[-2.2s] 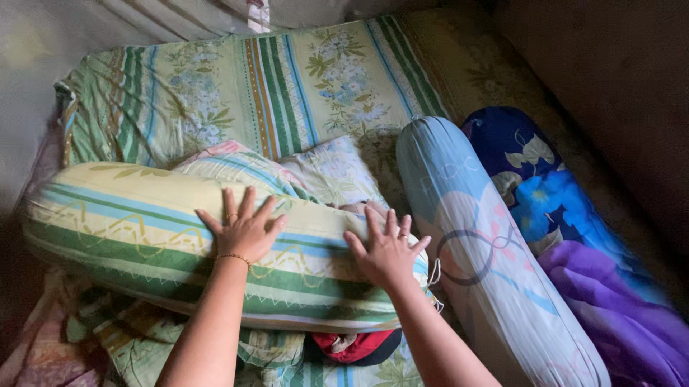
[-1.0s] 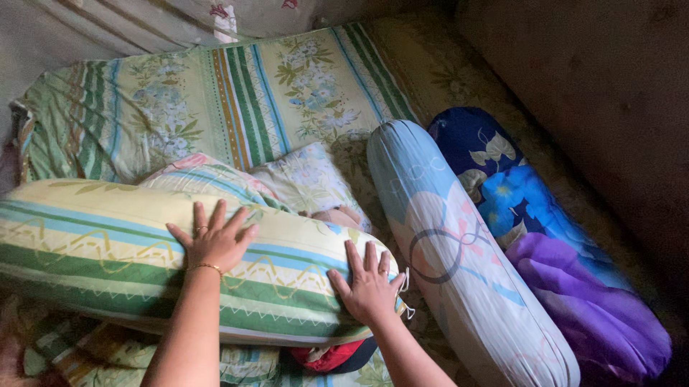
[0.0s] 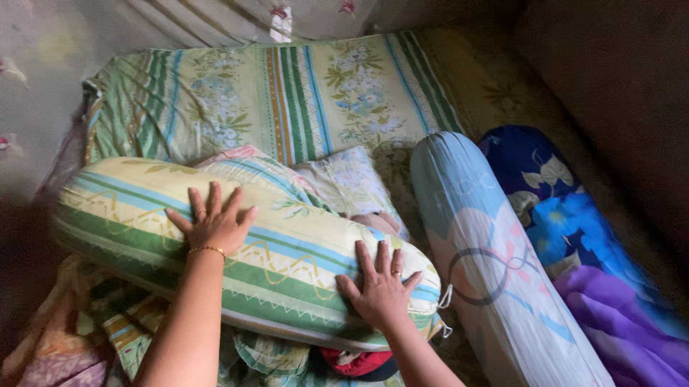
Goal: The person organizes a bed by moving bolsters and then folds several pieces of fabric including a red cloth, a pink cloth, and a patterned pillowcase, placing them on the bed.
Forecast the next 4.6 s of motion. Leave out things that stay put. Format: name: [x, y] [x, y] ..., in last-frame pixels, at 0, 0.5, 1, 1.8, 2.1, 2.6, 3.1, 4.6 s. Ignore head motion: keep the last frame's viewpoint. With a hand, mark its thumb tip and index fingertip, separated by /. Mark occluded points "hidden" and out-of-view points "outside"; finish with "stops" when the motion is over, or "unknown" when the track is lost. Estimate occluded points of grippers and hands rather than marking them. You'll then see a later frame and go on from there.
green and yellow striped bolster: [248, 254] [273, 262] [285, 266] [287, 261] [289, 261] [292, 260] [294, 262] [260, 259]
left hand: [255, 211]/[238, 187] [248, 211]/[233, 188] [203, 202]/[186, 180] [188, 195]/[172, 175] [188, 193]/[174, 175] [167, 204]/[152, 186] [157, 209]/[138, 191] [100, 191]/[99, 184]
right hand: [340, 279]/[362, 243] [317, 274]/[336, 236] [256, 269]/[274, 228] [237, 246]/[255, 208] [248, 215]/[263, 182] [227, 261]/[231, 214] [210, 280]/[215, 236] [319, 253]/[302, 216]

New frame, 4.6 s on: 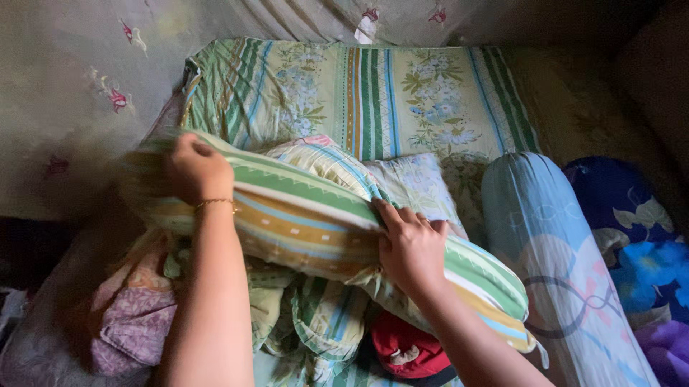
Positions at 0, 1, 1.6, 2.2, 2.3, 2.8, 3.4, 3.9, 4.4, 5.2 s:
green and yellow striped bolster: [328, 234] [356, 233] [356, 225] [363, 221] [354, 218] [345, 220] [319, 217] [426, 211] [643, 260] outside
left hand: [203, 149]/[202, 144] [305, 178]/[283, 156] [279, 167]/[250, 148] [293, 184]/[272, 161] [308, 191]/[285, 163] [269, 188]/[223, 177] [233, 195]/[210, 194] [323, 137]/[283, 140] [508, 130]/[466, 124] [649, 246]/[627, 210]
right hand: [386, 238]/[377, 201] [303, 237]/[312, 197] [344, 232]/[358, 196] [361, 225]/[376, 194] [360, 228]/[374, 196] [387, 249]/[398, 213] [415, 258]/[414, 248] [528, 269]/[534, 262] outside outside

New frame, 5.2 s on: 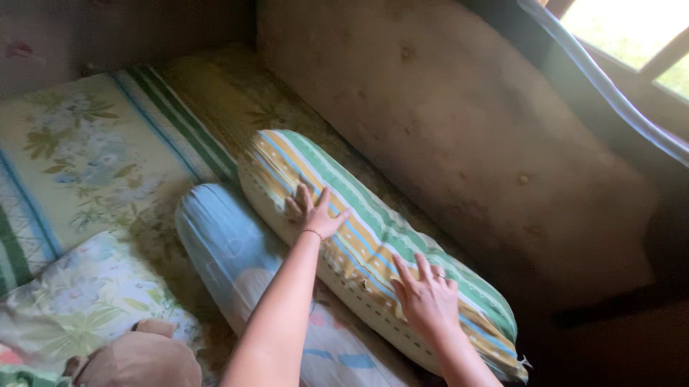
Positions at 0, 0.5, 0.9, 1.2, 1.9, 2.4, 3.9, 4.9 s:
green and yellow striped bolster: [371, 253] [372, 249] [369, 242] [367, 244] [364, 252] [370, 258] [400, 245] [400, 245]
left hand: [349, 215]/[326, 189] [352, 208]/[331, 181] [356, 206]/[337, 177] [346, 197]/[326, 169] [321, 171]/[302, 149] [318, 176]/[300, 152] [250, 312]/[225, 289] outside
right hand: [392, 282]/[395, 252] [403, 287]/[422, 263] [400, 283]/[421, 263] [411, 286]/[434, 264] [418, 299]/[443, 275] [418, 306]/[445, 282] [320, 367]/[338, 319] outside

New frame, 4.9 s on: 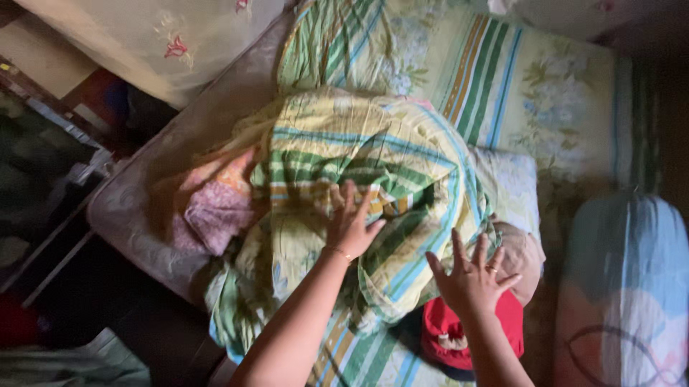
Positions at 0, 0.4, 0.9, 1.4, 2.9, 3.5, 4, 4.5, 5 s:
crumpled striped floral blanket: [355, 210] [355, 210] [356, 200] [353, 202] [371, 198] [366, 199] [353, 167] [391, 197] [391, 197]
left hand: [384, 221]/[370, 186] [346, 225]/[340, 187] [310, 181]/[314, 172] [304, 208]/[303, 189] [329, 227]/[338, 194] [328, 224]/[330, 196] [328, 212]/[325, 187] [365, 297]/[378, 265] outside
right hand: [427, 258]/[456, 231] [420, 247]/[447, 220] [420, 258]/[445, 231] [398, 267]/[417, 231] [370, 219]/[404, 208] [366, 231]/[401, 213] [367, 262]/[406, 250] [370, 348]/[414, 349] outside

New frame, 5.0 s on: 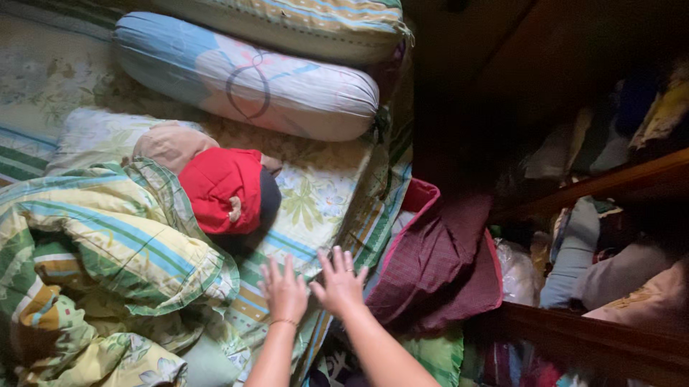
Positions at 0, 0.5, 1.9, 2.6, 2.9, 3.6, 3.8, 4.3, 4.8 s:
red plaid pillow with pink flap: [436, 263] [436, 263] [436, 263] [388, 260] [363, 253] [147, 280] [110, 304] [151, 257] [200, 176]
left hand: [302, 277]/[289, 254] [342, 264]/[337, 244] [384, 259]/[382, 253] [362, 241]/[361, 232] [308, 226]/[302, 210] outside outside [150, 271]/[112, 256] [247, 255]/[226, 236]
right hand: [311, 286]/[322, 251] [348, 263]/[363, 238] [400, 273]/[399, 242] [417, 255]/[419, 222] [405, 225]/[399, 206] [107, 187]/[74, 173] [79, 227]/[33, 198] [183, 250]/[190, 217] [270, 246]/[281, 218]

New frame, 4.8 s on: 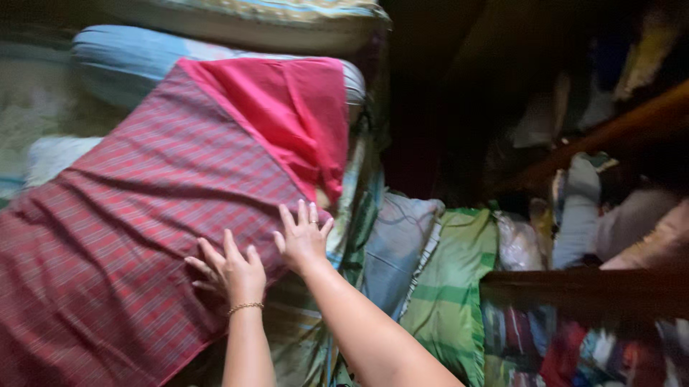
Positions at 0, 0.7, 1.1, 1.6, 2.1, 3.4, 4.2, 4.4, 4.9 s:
pale blue patterned pillow: [396, 256] [396, 256] [396, 256] [396, 256] [407, 249] [423, 223] [467, 178] [475, 169] [432, 150]
left hand: [252, 248]/[227, 230] [350, 252]/[343, 232] [378, 264]/[372, 244] [386, 257]/[385, 240] [392, 242]/[387, 226] [395, 241]/[393, 221] [423, 207]/[412, 167] [416, 184]/[403, 145] [355, 147]/[346, 98]
right hand: [275, 235]/[284, 205] [362, 244]/[375, 222] [384, 260]/[397, 242] [399, 253]/[410, 242] [405, 246]/[416, 232] [409, 240]/[418, 221] [461, 194]/[461, 165] [466, 176]/[455, 150] [412, 113]/[401, 97]

